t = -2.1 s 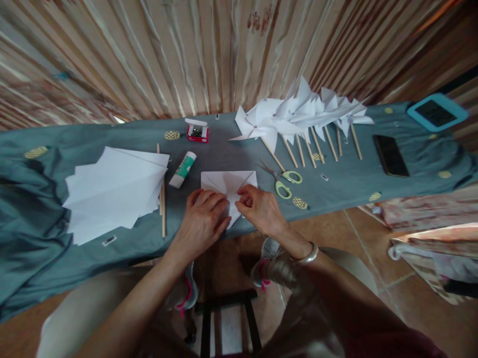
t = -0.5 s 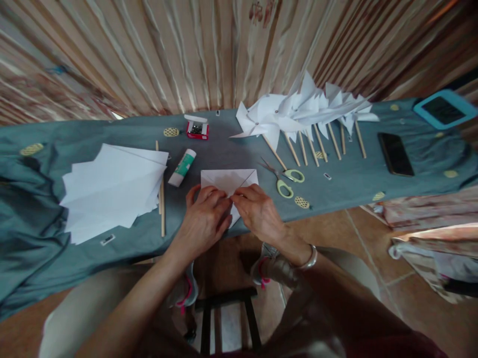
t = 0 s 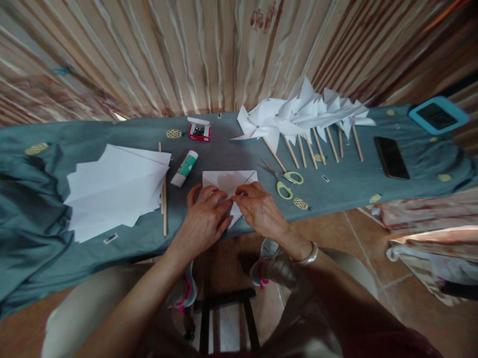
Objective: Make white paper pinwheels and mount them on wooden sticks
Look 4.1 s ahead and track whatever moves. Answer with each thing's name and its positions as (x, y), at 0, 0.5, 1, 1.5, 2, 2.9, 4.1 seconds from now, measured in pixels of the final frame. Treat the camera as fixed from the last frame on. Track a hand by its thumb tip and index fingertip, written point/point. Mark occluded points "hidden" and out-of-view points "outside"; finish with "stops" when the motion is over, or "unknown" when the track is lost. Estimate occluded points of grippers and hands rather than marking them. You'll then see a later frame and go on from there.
left hand: (229, 216)/(233, 205) (217, 201)/(222, 191) (207, 191)/(212, 179) (204, 178)/(208, 164) (201, 182)/(208, 173) (225, 206)/(229, 203) (227, 205)/(233, 202)
right hand: (238, 200)/(228, 202) (234, 209)/(231, 205) (230, 210)/(229, 206) (243, 192)/(231, 192) (250, 177)/(236, 166) (244, 206)/(244, 204) (243, 215)/(242, 217)

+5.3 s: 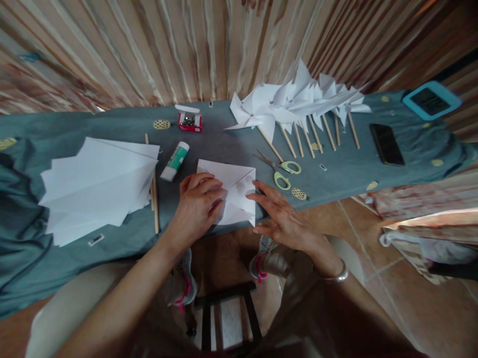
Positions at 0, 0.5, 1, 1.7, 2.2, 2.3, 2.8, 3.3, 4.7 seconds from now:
white paper pinwheel: (228, 190) (225, 189) (219, 187) (220, 187) (216, 191) (216, 191) (215, 192) (221, 198) (217, 204)
left hand: (223, 199)/(228, 195) (216, 195)/(223, 190) (209, 193)/(216, 187) (208, 194)/(214, 191) (204, 191)/(210, 188) (202, 189)/(208, 186) (206, 191)/(211, 189) (221, 209)/(222, 206) (218, 234)/(223, 231)
right hand: (257, 226)/(247, 198) (254, 214)/(246, 208) (234, 226)/(234, 204) (261, 193)/(251, 181) (260, 207)/(250, 196) (260, 207)/(250, 198) (259, 208)/(251, 201) (257, 211)/(248, 206) (240, 221)/(235, 221)

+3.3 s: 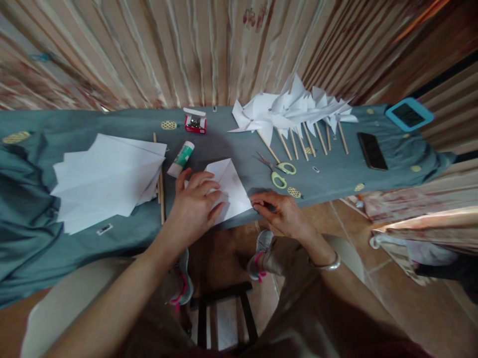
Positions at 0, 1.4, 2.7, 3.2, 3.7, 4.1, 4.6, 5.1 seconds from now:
white paper pinwheel: (223, 193) (220, 198) (212, 198) (213, 197) (215, 196) stops
left hand: (224, 202)/(225, 200) (221, 226)/(225, 223) (189, 209)/(195, 202) (192, 208)/(201, 204) (206, 199)/(213, 196) (210, 196)/(213, 192) stops
right hand: (256, 206)/(248, 202) (241, 214)/(236, 214) (226, 202)/(224, 198) stops

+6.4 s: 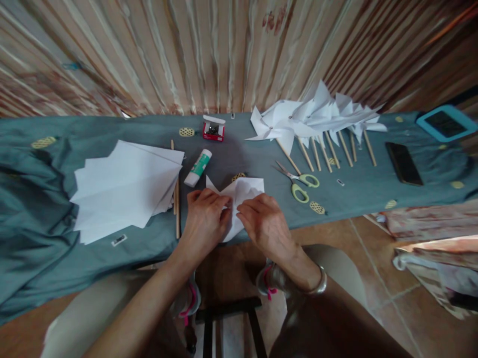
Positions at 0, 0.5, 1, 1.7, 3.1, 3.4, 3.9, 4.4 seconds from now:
left hand: (227, 206)/(232, 205) (229, 206)/(232, 209) (229, 207)/(232, 209) (226, 206)/(230, 198) (218, 193)/(225, 187) (206, 213)/(220, 197) (218, 214)/(221, 197) (217, 208)/(219, 193)

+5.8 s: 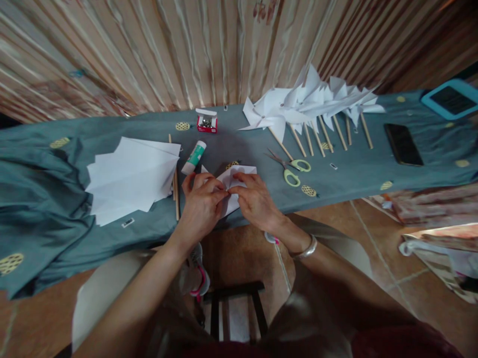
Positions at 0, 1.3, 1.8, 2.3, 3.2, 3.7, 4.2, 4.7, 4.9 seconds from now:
right hand: (241, 197)/(226, 193) (256, 179)/(256, 167) (251, 183)/(248, 181) (256, 182)/(252, 181) (238, 196)/(232, 195) (238, 197)/(229, 197) stops

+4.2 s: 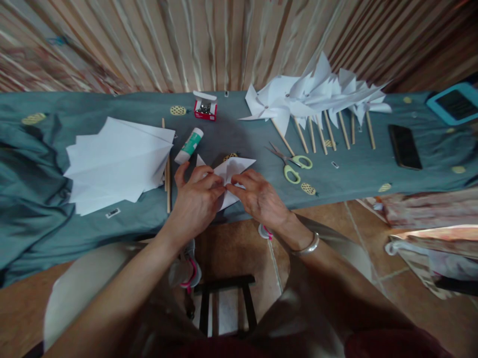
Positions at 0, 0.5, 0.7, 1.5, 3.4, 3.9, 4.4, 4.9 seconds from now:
white paper pinwheel: (226, 183) (224, 184) (224, 184) (224, 184) (218, 181) (221, 181) (223, 168) (216, 155)
left hand: (222, 192)/(228, 194) (218, 193)/(226, 194) (217, 192)/(226, 194) (218, 192)/(226, 192) (219, 191)/(200, 153) (220, 186)/(211, 153) (234, 173)/(220, 152) (230, 158)/(215, 132)
right hand: (232, 193)/(224, 194) (234, 193)/(224, 193) (234, 192)/(225, 193) (232, 192)/(225, 193) (231, 196)/(223, 192) (234, 199)/(223, 187) (241, 187)/(228, 173) (245, 183)/(226, 159)

